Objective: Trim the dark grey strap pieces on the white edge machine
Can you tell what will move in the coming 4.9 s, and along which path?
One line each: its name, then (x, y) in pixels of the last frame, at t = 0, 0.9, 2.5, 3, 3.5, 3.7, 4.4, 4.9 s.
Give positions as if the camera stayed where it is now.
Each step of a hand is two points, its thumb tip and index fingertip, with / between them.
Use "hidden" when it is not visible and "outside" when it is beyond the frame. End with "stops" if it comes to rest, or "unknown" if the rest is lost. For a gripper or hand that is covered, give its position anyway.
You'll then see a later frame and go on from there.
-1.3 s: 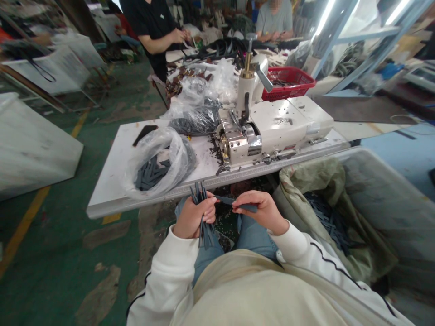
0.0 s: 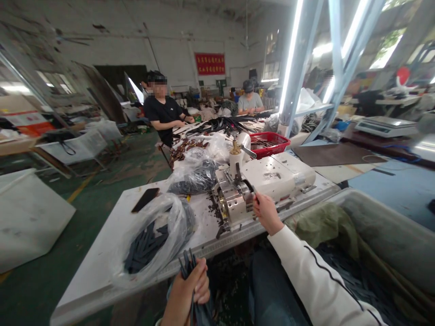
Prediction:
bundle of dark grey straps: hidden (202, 284) (177, 298) (168, 293) (207, 279) (210, 285) (201, 287) (200, 287)
dark grey strap piece: hidden (214, 275) (242, 195) (249, 187) hidden hidden hidden hidden
dark grey strap piece: hidden hidden hidden hidden hidden hidden (223, 268) (228, 279)
right hand: (258, 193)/(257, 201) (224, 277)/(227, 294) (240, 196)/(243, 204) (252, 189)/(253, 197) (306, 262)/(302, 261) (227, 313)/(228, 291) (231, 276)/(226, 296) (236, 268)/(222, 298)

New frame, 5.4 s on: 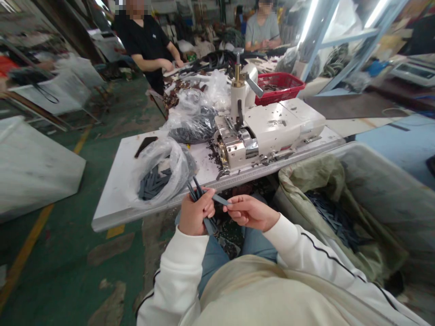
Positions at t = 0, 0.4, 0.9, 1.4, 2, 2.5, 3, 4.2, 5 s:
bundle of dark grey straps: (201, 205) (208, 206) (194, 207) (200, 206) (215, 214) (210, 219) (216, 220) (203, 204) (206, 198)
dark grey strap piece: (220, 199) (224, 208) (241, 140) (312, 153) hidden hidden hidden hidden hidden
dark grey strap piece: hidden hidden hidden hidden (222, 198) (230, 191) (231, 191) (240, 142) hidden
left hand: (215, 189)/(212, 192) (222, 196)/(221, 202) (199, 186)/(200, 186) (209, 188)/(210, 189) (230, 206)/(230, 208) (225, 201)/(222, 206) (233, 206)/(229, 211) (212, 194)/(215, 206) (211, 187)/(220, 200)
right hand: (229, 204)/(223, 211) (227, 204)/(229, 215) (242, 139)/(243, 146) (306, 157)/(302, 165) (223, 182)/(220, 189) (236, 172)/(230, 176) (233, 176)/(230, 183) (238, 139)/(240, 144) unknown

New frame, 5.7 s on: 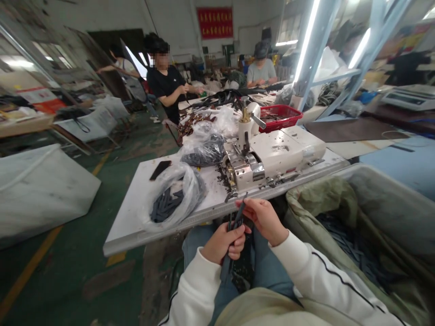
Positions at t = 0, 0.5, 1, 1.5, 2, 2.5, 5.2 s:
bundle of dark grey straps: (229, 244) (225, 241) (227, 240) (223, 243) (227, 241) (228, 241) (220, 239)
left hand: (246, 227)/(247, 233) (238, 219)/(241, 226) (241, 221)/(244, 224) (238, 224)/(243, 225) (243, 222)/(239, 228) (243, 223)/(244, 227) (214, 206)/(235, 217)
right hand: (246, 199)/(244, 206) (250, 194)/(245, 196) (245, 200)/(242, 202) stops

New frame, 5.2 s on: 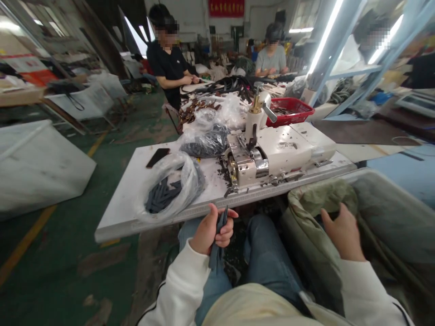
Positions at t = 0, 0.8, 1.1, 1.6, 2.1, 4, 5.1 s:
bundle of dark grey straps: (220, 237) (225, 238) (211, 245) (224, 244) (220, 241) (218, 229) (220, 251)
dark grey strap piece: hidden (236, 215) (249, 205) (242, 204) (243, 207) hidden hidden
left hand: (214, 201)/(236, 215) (241, 214)/(239, 221) (227, 219)/(229, 226) (237, 217)/(235, 226) (236, 219)/(234, 225) (219, 195)/(236, 207) (235, 222)/(236, 230)

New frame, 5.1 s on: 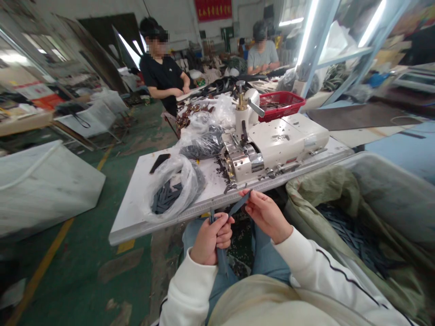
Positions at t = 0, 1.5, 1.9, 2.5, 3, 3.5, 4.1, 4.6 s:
bundle of dark grey straps: (217, 241) (215, 222) (209, 223) (194, 221) (215, 225) (217, 242) (229, 245) (232, 245)
dark grey strap piece: (240, 203) (242, 221) (238, 191) (246, 152) hidden hidden hidden hidden
dark grey strap piece: hidden hidden hidden hidden hidden (270, 212) (280, 204) (292, 207)
left hand: (229, 214)/(232, 222) (230, 204)/(224, 208) (222, 201)/(221, 208) (206, 213)/(208, 218) (216, 195)/(223, 205) (222, 210)/(228, 221) (238, 218)/(240, 228) (242, 219)/(244, 228)
right hand: (252, 193)/(246, 193) (238, 212)/(230, 221) (238, 188)/(239, 199) (247, 150)/(248, 156) (348, 199)/(343, 206) (270, 200)/(264, 206) (278, 205)/(290, 222) (290, 200)/(298, 206)

